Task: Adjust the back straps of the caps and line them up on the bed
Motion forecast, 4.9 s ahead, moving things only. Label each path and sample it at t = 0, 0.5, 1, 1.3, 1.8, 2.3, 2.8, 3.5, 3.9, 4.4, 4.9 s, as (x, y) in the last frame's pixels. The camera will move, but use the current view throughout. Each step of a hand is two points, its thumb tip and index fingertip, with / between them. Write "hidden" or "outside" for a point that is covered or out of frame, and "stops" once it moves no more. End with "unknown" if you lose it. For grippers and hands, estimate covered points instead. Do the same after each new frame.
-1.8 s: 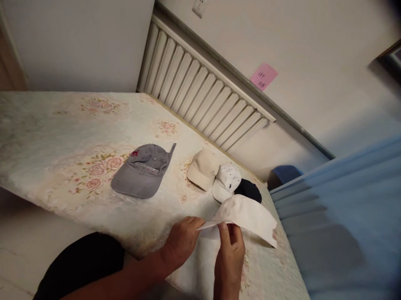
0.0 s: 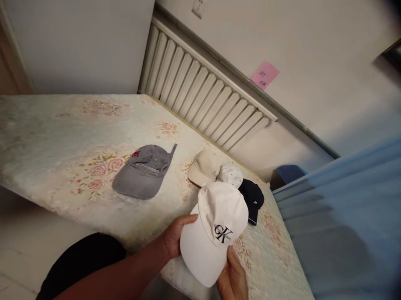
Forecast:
white cap with black CK logo: (216, 229) (209, 237) stops
left hand: (198, 216)/(211, 221) (194, 204)/(215, 220) (194, 203)/(215, 216) (194, 203)/(213, 215) (194, 204)/(213, 216) (195, 204)/(211, 214) (196, 207)/(210, 214) stops
right hand: (231, 242)/(222, 233) (219, 246)/(211, 240) (219, 249)/(213, 238) stops

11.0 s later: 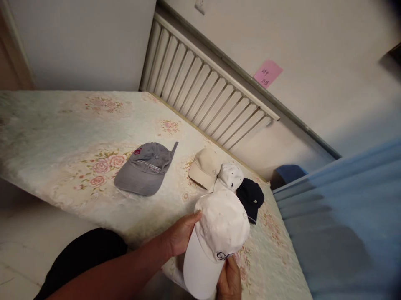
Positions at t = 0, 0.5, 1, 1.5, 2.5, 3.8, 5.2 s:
white cap with black CK logo: (216, 238) (216, 238) (216, 235) (216, 234) (216, 229) (215, 232) (215, 234)
left hand: (204, 213)/(218, 219) (203, 210)/(218, 217) (205, 216)/(217, 223) (207, 224)/(215, 222) (206, 224)/(209, 221) (205, 227)/(207, 224) (204, 227)/(206, 225)

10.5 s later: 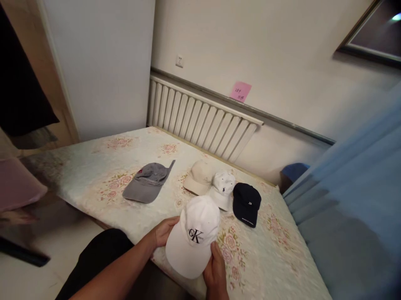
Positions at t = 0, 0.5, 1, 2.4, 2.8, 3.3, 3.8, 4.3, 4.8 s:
white cap with black CK logo: (194, 233) (193, 234) (192, 237) (189, 243) (189, 244) stops

